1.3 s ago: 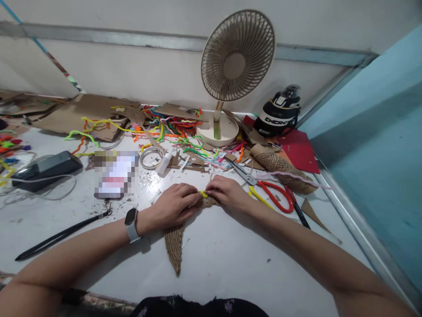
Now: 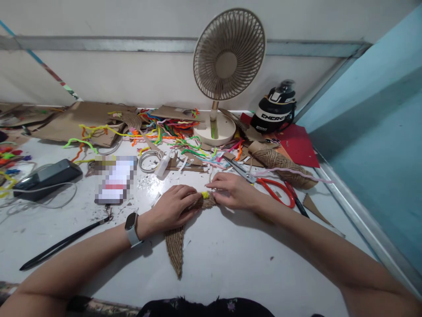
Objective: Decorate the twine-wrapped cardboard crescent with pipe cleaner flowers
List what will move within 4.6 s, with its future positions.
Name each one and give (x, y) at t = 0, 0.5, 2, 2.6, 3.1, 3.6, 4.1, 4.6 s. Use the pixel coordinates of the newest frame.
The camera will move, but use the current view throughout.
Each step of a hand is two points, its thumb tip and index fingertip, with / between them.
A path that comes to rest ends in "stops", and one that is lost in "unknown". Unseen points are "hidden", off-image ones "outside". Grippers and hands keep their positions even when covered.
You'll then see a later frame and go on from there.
green pipe cleaner flower: hidden hidden hidden hidden (234, 192) (234, 191) (234, 191) (218, 198)
right hand: (213, 194)/(204, 191) (210, 197)/(207, 196) (208, 197)/(208, 195) (206, 213)/(201, 188) (197, 227)/(199, 189) (220, 189)/(214, 174) (237, 194)/(239, 194) (224, 199)/(225, 202)

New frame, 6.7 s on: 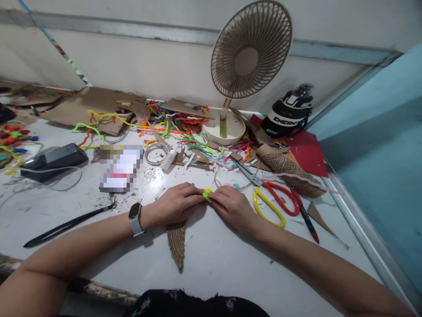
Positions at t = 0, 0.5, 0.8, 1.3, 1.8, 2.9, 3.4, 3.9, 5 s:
pink pipe cleaner flower: (237, 202) (237, 202) (237, 202) (237, 202) (237, 202) (209, 194) (207, 194) (208, 194) hidden
left hand: (198, 204)/(208, 200) (196, 205)/(204, 201) (196, 204)/(205, 198) (195, 202)/(203, 199) (195, 201)/(203, 197) (194, 200)/(204, 196) (195, 199)/(204, 195) (195, 200)/(207, 195) (178, 178)/(180, 162)
right hand: (210, 200)/(209, 200) (211, 203)/(206, 200) (229, 184)/(227, 187) (242, 198)/(248, 199) (244, 187)/(247, 189) (209, 192)/(211, 196) (209, 191)/(209, 195) (209, 191)/(211, 192) (178, 212)/(174, 177)

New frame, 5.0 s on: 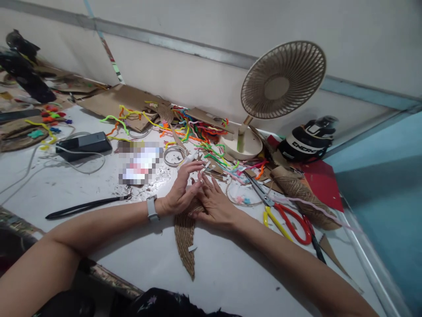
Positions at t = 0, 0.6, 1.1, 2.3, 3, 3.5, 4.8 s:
twine-wrapped cardboard crescent: (185, 220) (185, 220) (185, 220) (185, 220) (185, 220) (185, 219) (215, 214)
left hand: (199, 183)/(205, 169) (193, 180)/(201, 167) (190, 177)/(199, 164) (197, 180)/(205, 168) (195, 179)/(205, 169) (196, 180)/(206, 171) (207, 174)/(208, 166)
right hand: (190, 216)/(189, 181) (209, 187)/(208, 162) (197, 190)/(195, 173) (197, 224)/(205, 187) (195, 226)/(198, 190) (198, 223)/(194, 201) (275, 184)/(274, 187)

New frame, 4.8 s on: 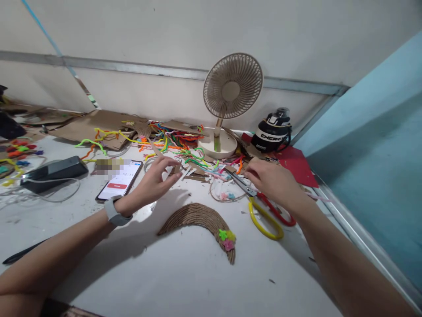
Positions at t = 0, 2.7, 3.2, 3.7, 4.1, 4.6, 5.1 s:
white tape roll: (152, 163) (152, 163) (148, 169) (176, 184) (201, 197) (217, 181) (210, 174)
left hand: (181, 175)/(181, 168) (147, 153)/(148, 153) (145, 160)/(149, 159) (171, 170)/(171, 165) (197, 183)/(203, 177) (217, 190)/(217, 188) (215, 186)/(210, 192)

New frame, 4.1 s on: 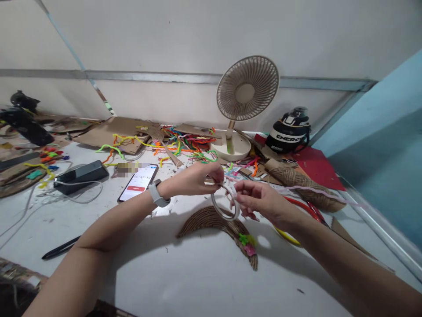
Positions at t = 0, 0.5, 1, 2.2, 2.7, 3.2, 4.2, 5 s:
white tape roll: (225, 201) (239, 185) (231, 177) (226, 168) (229, 172) (228, 177) (221, 166) (219, 165)
red and yellow scissors: (284, 214) (284, 214) (284, 214) (284, 214) (284, 214) (284, 214) (284, 214) (277, 203)
left hand: (218, 186)/(224, 180) (241, 194)/(239, 191) (237, 189)/(231, 195) (232, 186)/(231, 188) (234, 191)/(238, 188) (233, 190)/(236, 184) (230, 185)/(236, 179) (226, 178)/(228, 173)
right hand: (234, 197)/(234, 195) (245, 178)/(244, 179) (251, 170)/(245, 175) (258, 178)/(255, 166) (247, 183)/(248, 180) (248, 182)/(247, 183) (249, 182)/(249, 184) (292, 221)/(290, 209)

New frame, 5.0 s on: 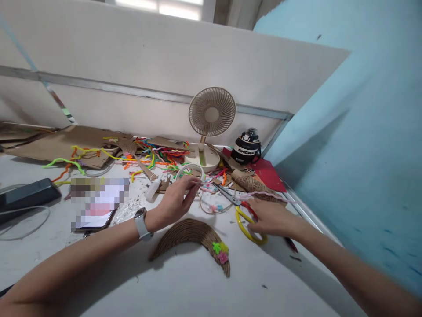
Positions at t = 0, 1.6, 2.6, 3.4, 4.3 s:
white tape roll: (191, 177) (176, 168) (183, 174) stops
red and yellow scissors: (241, 207) (232, 192) (221, 201) (221, 201) (222, 197)
left hand: (198, 188)/(199, 183) (185, 166)/(180, 166) (192, 176)/(187, 175) stops
right hand: (253, 222)/(251, 211) (227, 201)/(225, 184) (221, 214)/(220, 188) (218, 214)/(220, 190) (222, 205)/(223, 186)

